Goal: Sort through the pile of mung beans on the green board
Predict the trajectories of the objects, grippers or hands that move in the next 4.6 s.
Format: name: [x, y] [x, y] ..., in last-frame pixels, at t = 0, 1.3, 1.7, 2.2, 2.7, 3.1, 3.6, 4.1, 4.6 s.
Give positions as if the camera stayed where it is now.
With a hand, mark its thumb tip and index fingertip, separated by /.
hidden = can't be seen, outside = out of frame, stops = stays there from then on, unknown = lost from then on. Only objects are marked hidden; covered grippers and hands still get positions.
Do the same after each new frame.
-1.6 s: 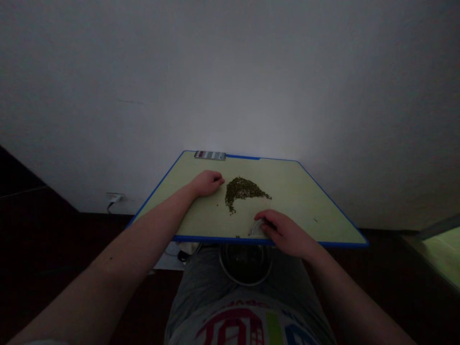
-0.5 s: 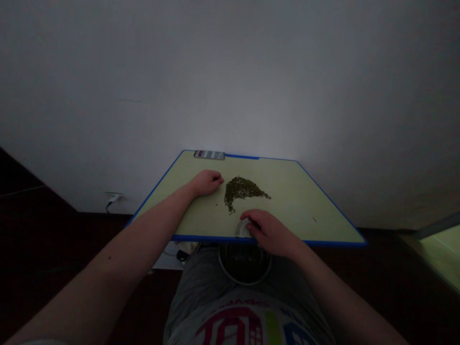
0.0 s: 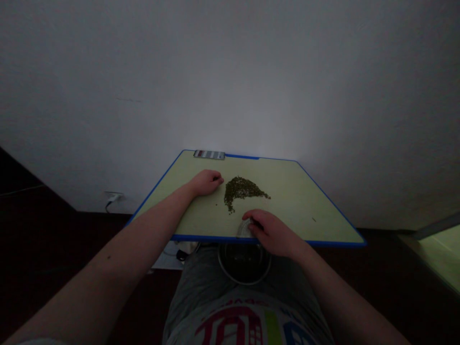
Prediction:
small clear plastic scraper: [244, 229] [247, 212] [241, 204] [241, 202] [240, 207] [242, 206] [250, 201] [251, 201] [257, 211]
right hand: [253, 226]/[243, 219] [253, 212]/[248, 204] [249, 206]/[243, 199] [249, 204]/[243, 197] [248, 208]/[242, 202] [246, 207]/[243, 200] [256, 203]/[254, 198] [255, 201]/[255, 197] [261, 209]/[259, 202]

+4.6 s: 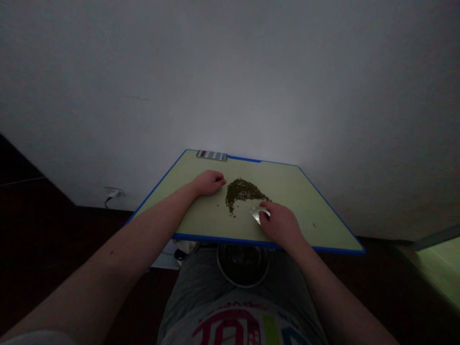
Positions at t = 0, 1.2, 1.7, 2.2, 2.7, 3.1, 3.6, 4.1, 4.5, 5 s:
small clear plastic scraper: [259, 214] [238, 214] [240, 211] [241, 210] [241, 211] [240, 211] [262, 208] [260, 206] [243, 203] [241, 206]
right hand: [262, 212]/[261, 205] [244, 215]/[241, 207] [245, 212]/[242, 205] [245, 212]/[242, 205] [245, 214]/[242, 207] [242, 213]/[240, 207] [267, 208]/[266, 204] [265, 207]/[263, 201] [250, 204]/[244, 197] [249, 206]/[243, 201]

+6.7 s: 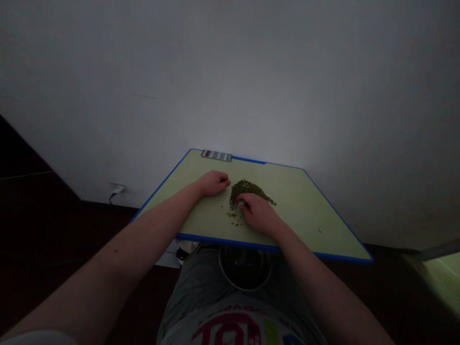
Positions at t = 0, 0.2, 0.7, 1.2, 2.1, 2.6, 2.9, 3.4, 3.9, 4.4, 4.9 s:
small clear plastic scraper: [237, 205] [238, 203] [242, 208] [244, 206] [246, 208] [229, 199] [219, 205] [227, 220] [242, 216] [243, 217] [237, 226]
small batch of mung beans: [234, 218] [234, 218] [234, 218] [234, 218] [234, 218] [234, 218] [234, 218] [235, 226] [244, 232] [246, 233] [246, 237]
right hand: [242, 206]/[236, 200] [242, 205]/[236, 199] [249, 210]/[242, 204] [249, 209]/[246, 202] [252, 210]/[247, 203] [233, 200]/[229, 196] [225, 202]/[218, 200] [232, 216]/[222, 216] [249, 216]/[241, 211] [249, 217]/[243, 210] [244, 226]/[236, 220]

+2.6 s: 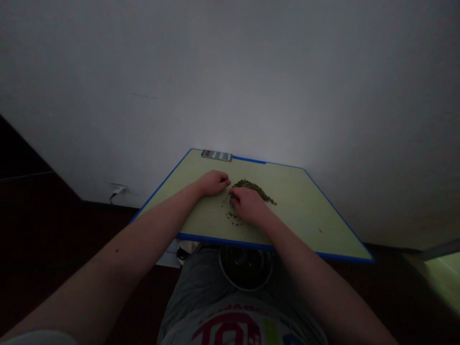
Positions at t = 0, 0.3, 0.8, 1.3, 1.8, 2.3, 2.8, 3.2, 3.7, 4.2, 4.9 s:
small clear plastic scraper: [229, 198] [219, 205] [228, 220] [242, 216] [244, 217] [237, 226] [241, 230] [258, 230] [268, 236] [267, 237] [264, 239]
small batch of mung beans: [234, 218] [234, 218] [235, 226] [244, 232] [246, 233] [246, 237] [244, 241] stops
right hand: [233, 200]/[229, 195] [225, 202]/[218, 200] [232, 216]/[223, 216] [250, 216]/[241, 211] [249, 217]/[243, 210] [244, 225]/[236, 219] [249, 229]/[240, 223] [264, 227]/[255, 220] [276, 235]/[268, 228] [272, 234]/[264, 227] [270, 236]/[261, 229]

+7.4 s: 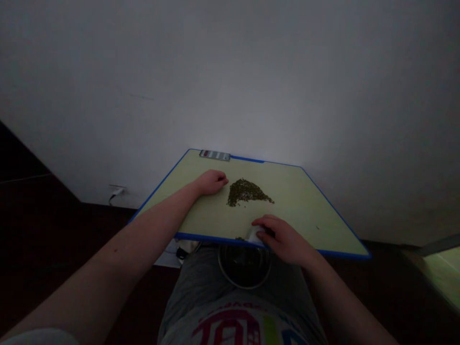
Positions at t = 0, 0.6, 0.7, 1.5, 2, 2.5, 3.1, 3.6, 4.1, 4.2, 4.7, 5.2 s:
right hand: [262, 234]/[252, 226] [261, 234]/[253, 227] [261, 233]/[252, 226] [260, 234]/[251, 227] [257, 231]/[247, 224] [256, 230]/[246, 222] [257, 231]/[248, 224] [252, 229]/[243, 223] [255, 229]/[245, 223] stops

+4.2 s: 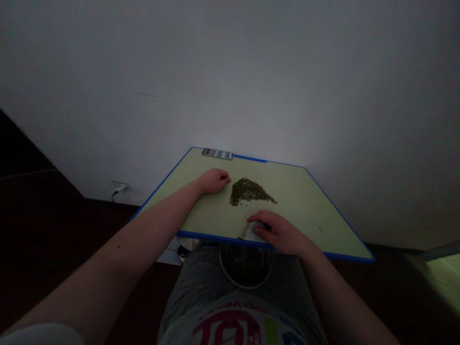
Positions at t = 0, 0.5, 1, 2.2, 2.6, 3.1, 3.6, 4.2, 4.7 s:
small clear plastic scraper: [251, 231] [250, 231] [252, 231] [253, 232] [272, 224] [271, 204] [270, 201] [275, 203] [273, 204]
right hand: [258, 229]/[248, 222] [257, 229]/[248, 222] [259, 230]/[250, 224] [261, 232]/[251, 224] [277, 228]/[277, 221] [272, 205]/[272, 198] [272, 205]/[270, 196] [280, 212]/[275, 197] [280, 210]/[275, 198]

